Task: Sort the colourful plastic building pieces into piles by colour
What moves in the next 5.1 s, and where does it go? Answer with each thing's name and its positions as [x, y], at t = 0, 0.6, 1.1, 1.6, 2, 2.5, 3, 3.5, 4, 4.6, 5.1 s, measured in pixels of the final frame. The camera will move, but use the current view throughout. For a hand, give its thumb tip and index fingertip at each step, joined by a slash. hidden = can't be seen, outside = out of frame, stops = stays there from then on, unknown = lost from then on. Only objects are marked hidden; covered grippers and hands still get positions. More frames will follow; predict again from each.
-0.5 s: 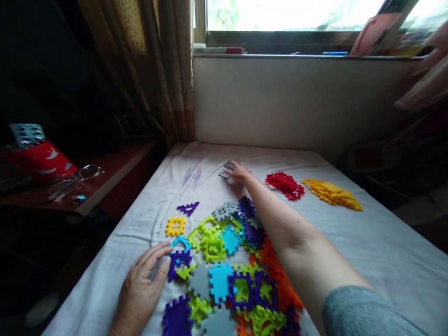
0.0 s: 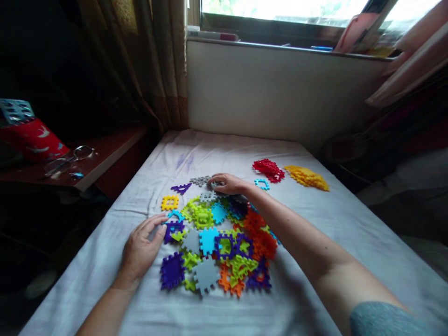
orange slotted square piece: hidden hidden hidden hidden hidden hidden [276, 236] [299, 223] stops
orange patterned square piece: [261, 245] [261, 245] [261, 245] [261, 245] [261, 245] [261, 245] [261, 245] [261, 245] [261, 245] [271, 245] [287, 231]
solid purple square piece: [271, 226] [271, 226] [271, 226] [271, 226] [272, 228] [274, 232] [279, 237] [279, 237] [280, 237] [263, 237] [263, 237]
left hand: [164, 227]/[167, 222] [183, 244]/[184, 227] [216, 269]/[220, 248] [217, 277]/[225, 258] [224, 286]/[234, 267] [216, 269]/[216, 242] [213, 269]/[219, 262] [214, 269]/[220, 265] [212, 266]/[220, 263] [216, 271]/[223, 268] [214, 272]/[221, 266]
right hand: [213, 190]/[205, 185] [254, 192]/[254, 187] [290, 230]/[283, 223] [270, 253]/[270, 224] [262, 237]/[263, 219] [275, 235]/[271, 222] [280, 235]/[273, 230] [303, 226]/[295, 222] [280, 242]/[277, 237] [271, 240]/[266, 231] [279, 247]/[278, 235]

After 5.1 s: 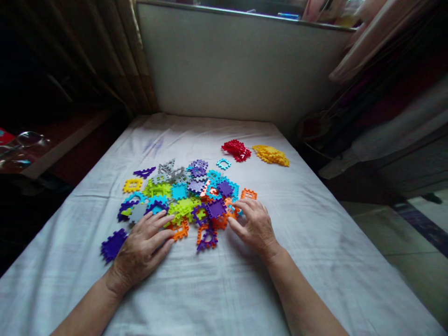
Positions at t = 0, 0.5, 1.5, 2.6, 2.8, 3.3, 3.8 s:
orange patterned square piece: [241, 202] [255, 192] [270, 207] [270, 207] [270, 207] [270, 207] hidden
orange square frame piece: [206, 238] [206, 238] [206, 238] [206, 238] [206, 238] [198, 242] [264, 204]
purple triangle piece: [208, 240] [208, 240] [206, 236] [189, 236] [191, 217] hidden hidden
left hand: [168, 240]/[175, 234] [167, 240]/[175, 235] [170, 240]/[174, 236] [168, 252]/[173, 246] stops
right hand: [230, 215]/[230, 206] [249, 201]/[245, 193] [214, 217]/[208, 215] [196, 242]/[194, 233] [194, 216]/[191, 210] [198, 249]/[198, 249] [266, 202]/[265, 201]

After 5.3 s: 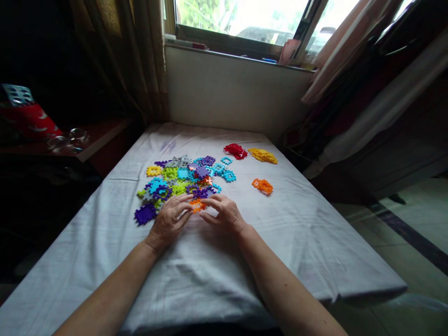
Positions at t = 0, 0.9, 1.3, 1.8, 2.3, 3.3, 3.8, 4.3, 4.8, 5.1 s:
orange cut-out square piece: [197, 205] [260, 185] [263, 187] hidden hidden hidden hidden hidden hidden hidden
orange toothed piece: hidden hidden [203, 200] [203, 200] [200, 204] [265, 188] [262, 189] hidden hidden hidden
orange toothed piece: hidden hidden hidden hidden hidden [197, 192] [197, 192] [201, 195] [262, 187] hidden
left hand: [191, 211]/[193, 211] [188, 211]/[194, 203] [191, 214]/[194, 203] [193, 213]/[194, 199] [184, 209]/[182, 196] [184, 210]/[183, 199] [183, 209]/[184, 197] stops
right hand: [200, 215]/[198, 205] [252, 184]/[252, 181] [207, 203]/[205, 197] [202, 207]/[203, 204] [201, 207]/[200, 207] [273, 186]/[271, 185] [195, 199]/[195, 193] [207, 190]/[203, 191] [274, 184]/[272, 183] [244, 181]/[241, 178]

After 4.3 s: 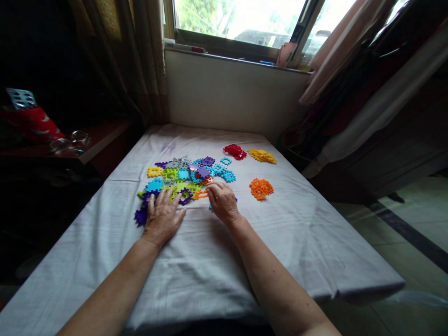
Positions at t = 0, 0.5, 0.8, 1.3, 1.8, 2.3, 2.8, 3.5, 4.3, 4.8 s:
orange toothed piece: [202, 195] [261, 186] hidden hidden hidden hidden hidden hidden hidden hidden
orange toothed piece: hidden [208, 182] [208, 182] [206, 181] [259, 185] [256, 179] [259, 180] hidden hidden hidden
orange square frame piece: hidden hidden hidden hidden hidden hidden hidden [202, 178] [228, 173] [257, 175]
pile of orange pieces: [261, 189] [261, 189] [261, 189] [261, 189] [261, 189] [257, 179] stops
right hand: [207, 189]/[203, 191] [273, 183]/[271, 182] [244, 180]/[241, 177] [211, 183]/[210, 184] [264, 184]/[264, 183] [248, 180]/[255, 172] [198, 180]/[198, 171] [209, 187]/[204, 185] [233, 171]/[230, 173] [265, 173]/[265, 173]

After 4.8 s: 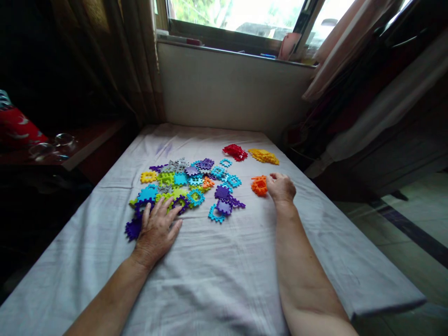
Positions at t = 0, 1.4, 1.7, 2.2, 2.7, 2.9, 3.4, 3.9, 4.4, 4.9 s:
orange triangle piece: [208, 183] [236, 176] [245, 176] [245, 176] [245, 176] [245, 176] [245, 176] [245, 176] [245, 176] [256, 169]
orange square piece with round hole: hidden hidden [164, 204] [158, 205] [172, 189] [217, 178] [238, 176] hidden hidden hidden
pile of orange pieces: [260, 186] [260, 186] [260, 186] [260, 186] [260, 186] [260, 186] [260, 186] [267, 183] [279, 174] [282, 177]
left hand: [178, 219]/[181, 208] [180, 223]/[184, 210] [163, 212]/[164, 202] [148, 205]/[145, 191] [146, 202]/[143, 192] [149, 202]/[146, 193] [153, 204]/[151, 194] stops
right hand: [269, 177]/[268, 176] [238, 175]/[239, 167] [176, 198]/[174, 199] [163, 205]/[166, 204] [181, 186]/[181, 190] [225, 174]/[223, 176] [234, 177]/[234, 171] [251, 185]/[250, 182] [267, 172]/[267, 170] [250, 178]/[248, 177]

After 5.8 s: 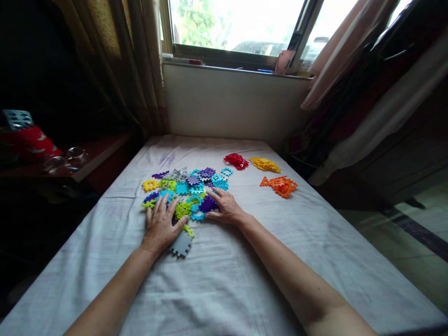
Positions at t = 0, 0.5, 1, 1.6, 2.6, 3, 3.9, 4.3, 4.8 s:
solid purple square piece: [209, 203] [204, 202] [204, 202] [205, 206] [250, 203] [250, 203] [250, 203] [250, 203] hidden
purple triangle piece: [239, 213] [239, 213] [239, 213] hidden [222, 209] [244, 198] [251, 203] [255, 206] hidden
purple square frame piece: hidden hidden hidden hidden hidden hidden [149, 218] [186, 223] [235, 196]
solid grey square piece: [181, 245] [181, 245] [181, 245] [187, 236] [176, 227] stops
left hand: [184, 216]/[179, 200] [159, 184]/[152, 177] [171, 200]/[168, 185] [186, 232]/[187, 217] [170, 229]/[173, 219] [161, 228]/[160, 217] [154, 221]/[154, 219] [180, 232]/[185, 228] [163, 226]/[166, 217]
right hand: [204, 216]/[204, 192] [228, 175]/[233, 170] [209, 182]/[209, 176] [208, 212]/[206, 209] [222, 212]/[224, 207] [244, 202]/[245, 199] [250, 199]/[247, 196] [202, 222]/[199, 211] [243, 197]/[240, 198]

